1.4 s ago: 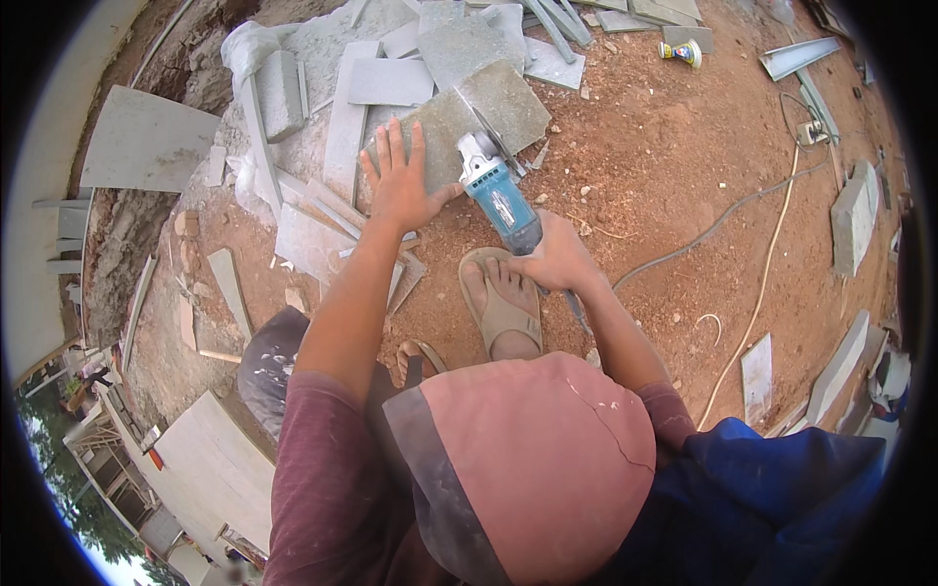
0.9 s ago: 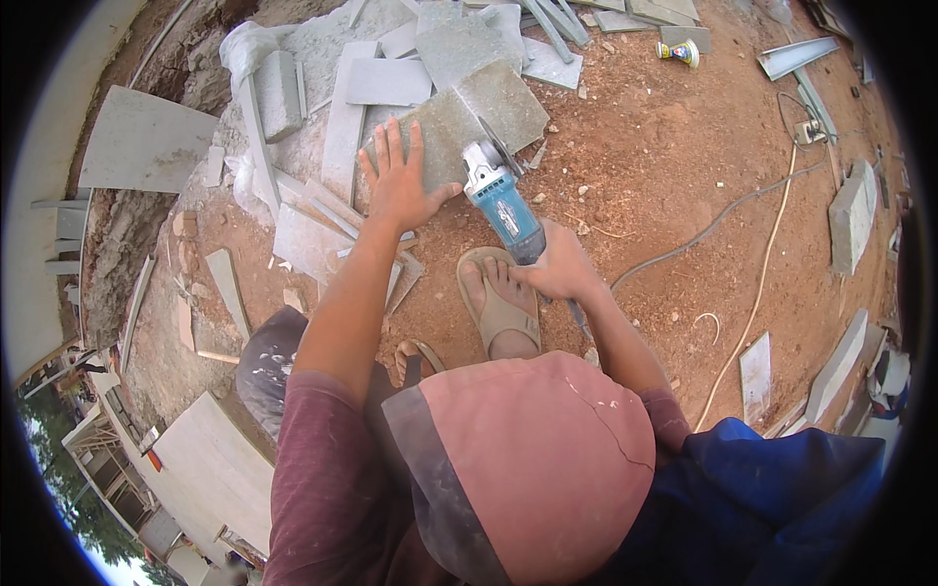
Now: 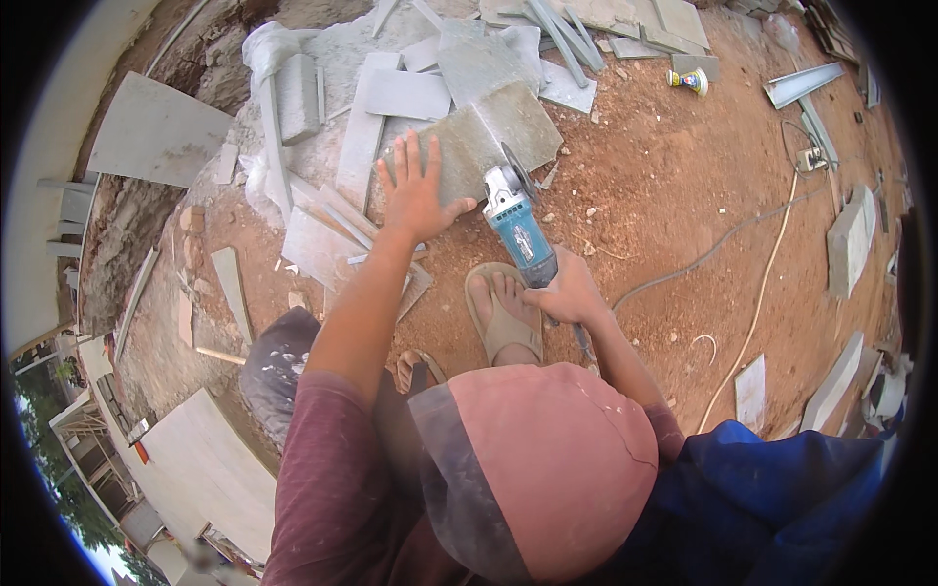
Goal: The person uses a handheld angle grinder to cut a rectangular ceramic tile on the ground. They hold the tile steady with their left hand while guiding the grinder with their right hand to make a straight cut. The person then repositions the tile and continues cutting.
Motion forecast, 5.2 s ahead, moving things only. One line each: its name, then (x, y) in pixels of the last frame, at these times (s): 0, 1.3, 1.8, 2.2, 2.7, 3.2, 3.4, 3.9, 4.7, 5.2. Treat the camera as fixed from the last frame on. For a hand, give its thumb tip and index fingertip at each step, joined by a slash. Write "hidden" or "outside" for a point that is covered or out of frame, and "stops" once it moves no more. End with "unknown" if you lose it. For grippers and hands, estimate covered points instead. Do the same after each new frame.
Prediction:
teal angle grinder: (517, 224) (503, 194) (498, 187) (494, 180) (487, 169) (482, 161) (481, 160) (477, 155) (464, 133) (460, 124)
right hand: (528, 292)/(542, 262) (512, 263)/(525, 235) (508, 253)/(521, 224) (504, 244)/(513, 213) (497, 235)/(513, 209) (491, 227)/(509, 202) (490, 225)/(509, 201) (488, 220)/(509, 195) (476, 200)/(499, 175) (473, 187)/(497, 169)

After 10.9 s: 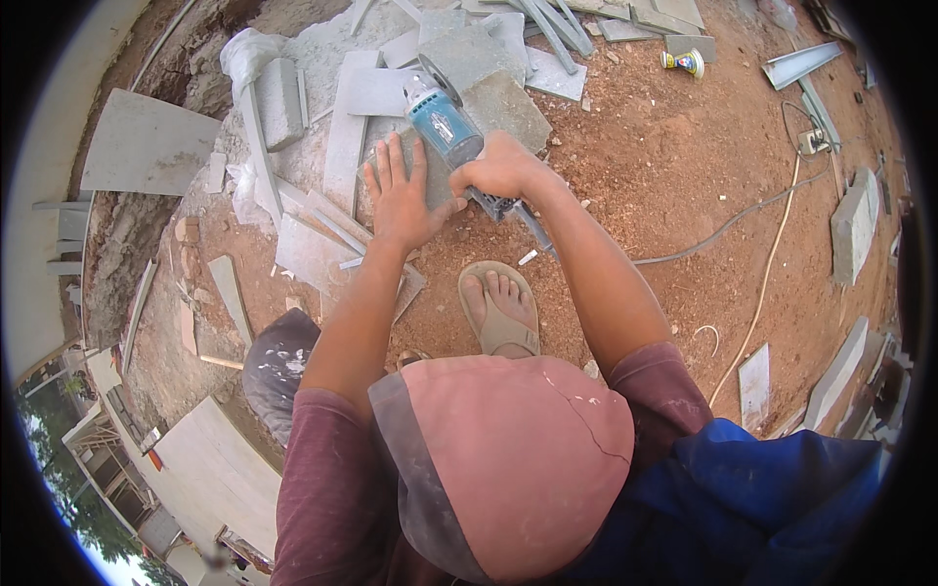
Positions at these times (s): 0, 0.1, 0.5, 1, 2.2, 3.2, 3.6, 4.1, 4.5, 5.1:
right hand: (463, 189)/(479, 181) (463, 189)/(477, 180) (467, 192)/(484, 184) (467, 194)/(486, 189) (467, 196)/(486, 190) (470, 195)/(486, 187) (470, 195)/(485, 188) (470, 199)/(489, 194) stops

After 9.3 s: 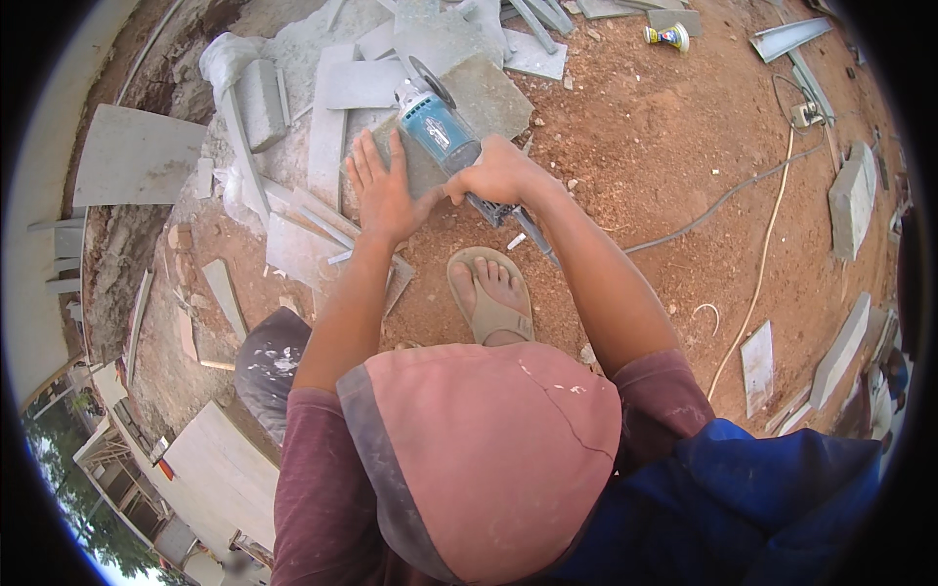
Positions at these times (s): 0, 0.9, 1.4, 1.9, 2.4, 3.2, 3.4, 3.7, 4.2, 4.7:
right hand: (458, 195)/(479, 190) (461, 197)/(480, 191) (465, 202)/(486, 195) (465, 205)/(485, 198) (464, 200)/(484, 195) (465, 202)/(486, 197) (467, 204)/(487, 198) (467, 205)/(487, 199) stops

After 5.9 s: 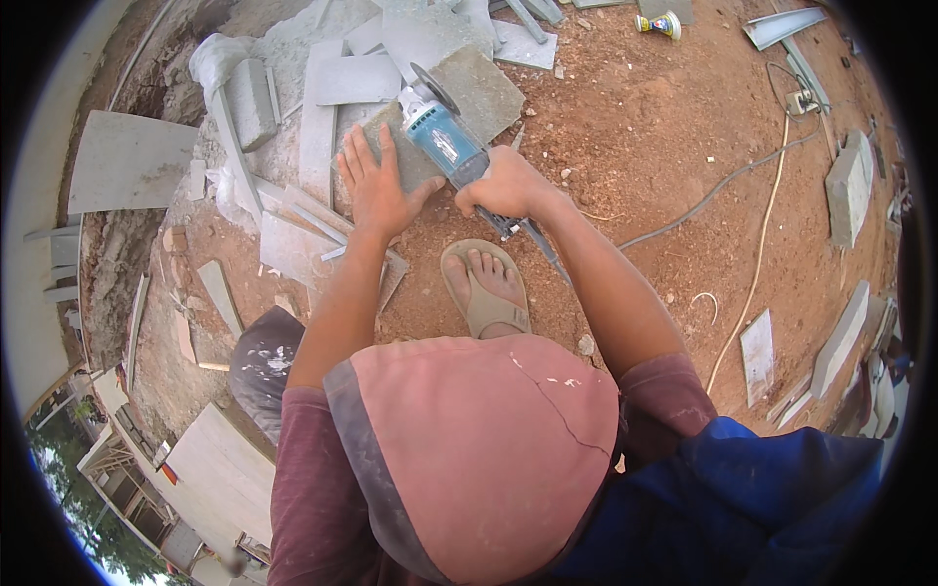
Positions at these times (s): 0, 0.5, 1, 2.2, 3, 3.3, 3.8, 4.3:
teal angle grinder: (443, 138) (443, 138) (446, 140) (450, 143) (451, 146) stops
right hand: (470, 205)/(487, 199) (471, 205)/(482, 196) (473, 208)/(486, 199) (473, 210)/(489, 204) (475, 217)/(492, 207) (476, 217)/(493, 209) stops

